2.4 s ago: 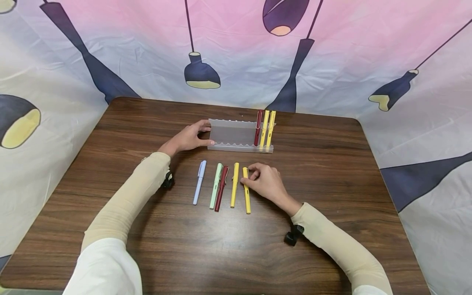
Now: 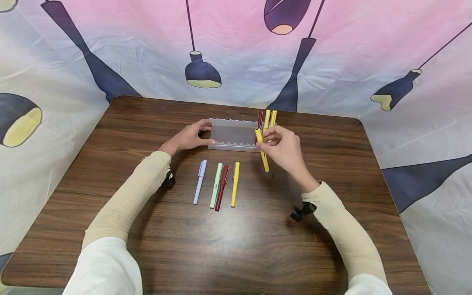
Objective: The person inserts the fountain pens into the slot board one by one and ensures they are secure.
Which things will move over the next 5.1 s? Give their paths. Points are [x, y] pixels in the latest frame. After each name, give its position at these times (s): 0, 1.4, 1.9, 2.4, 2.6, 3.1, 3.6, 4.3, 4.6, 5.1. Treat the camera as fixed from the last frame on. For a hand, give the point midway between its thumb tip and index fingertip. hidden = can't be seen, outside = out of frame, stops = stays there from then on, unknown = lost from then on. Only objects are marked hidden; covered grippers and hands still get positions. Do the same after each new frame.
yellow fountain pen: [263, 151] [256, 127] [254, 126] stops
right hand: [254, 141] [251, 118] [249, 116] [248, 120] [248, 121] [247, 121] [247, 120] [251, 121] [252, 122] [244, 140]

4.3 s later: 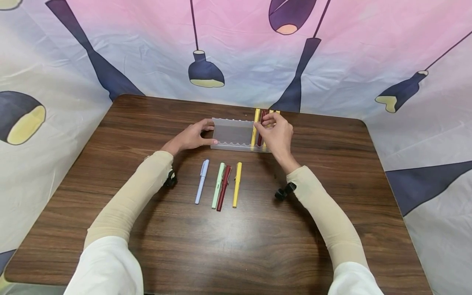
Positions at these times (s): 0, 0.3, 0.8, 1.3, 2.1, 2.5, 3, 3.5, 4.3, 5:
yellow fountain pen: [237, 184] [237, 184] [237, 184] [237, 184] [237, 184] [238, 184] [238, 184] [240, 184] [243, 184] [246, 179]
right hand: [254, 121] [255, 123] [246, 140] [235, 160] [230, 170] [231, 170] [230, 171] [230, 171] [232, 174] [235, 168]

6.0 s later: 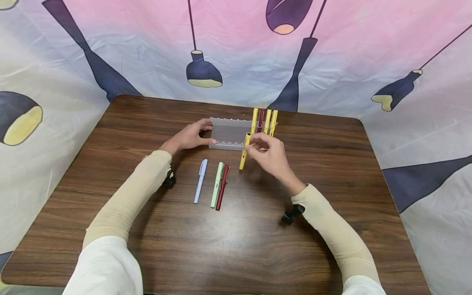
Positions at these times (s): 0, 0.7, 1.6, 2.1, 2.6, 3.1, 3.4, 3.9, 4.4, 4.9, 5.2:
yellow fountain pen: [245, 152] [249, 134] [249, 124] [248, 127] stops
right hand: [241, 145] [246, 126] [246, 112] [245, 116] [243, 121] [243, 121] [242, 121] [242, 120] [244, 120] [246, 119] [243, 125]

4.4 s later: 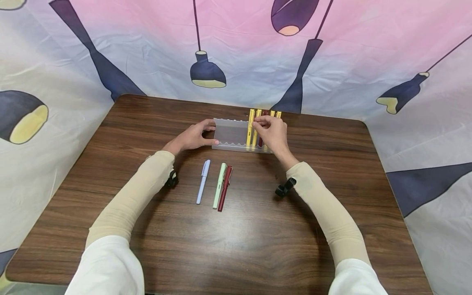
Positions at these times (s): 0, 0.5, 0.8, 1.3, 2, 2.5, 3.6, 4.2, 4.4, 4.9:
right hand: [247, 121] [250, 120] [246, 126] [237, 143] [227, 165] [225, 171] stops

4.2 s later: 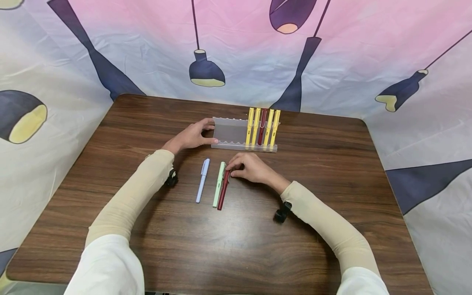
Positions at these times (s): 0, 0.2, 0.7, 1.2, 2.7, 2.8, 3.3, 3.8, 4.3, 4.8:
dark red fountain pen: [224, 188] [224, 188] [224, 189] [233, 189] [229, 184] [229, 184] [231, 177] [237, 164] [241, 145] [242, 132]
right hand: [222, 172] [222, 172] [223, 173] [229, 172] [233, 171] [234, 169] [236, 159] [241, 149] [246, 131] [245, 115]

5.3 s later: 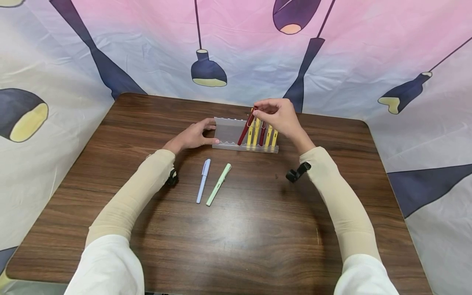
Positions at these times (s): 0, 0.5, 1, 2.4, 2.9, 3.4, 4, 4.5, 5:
right hand: [248, 109] [244, 107] [242, 111] [239, 111] [241, 111] [243, 117] [232, 142] [226, 160] [221, 168]

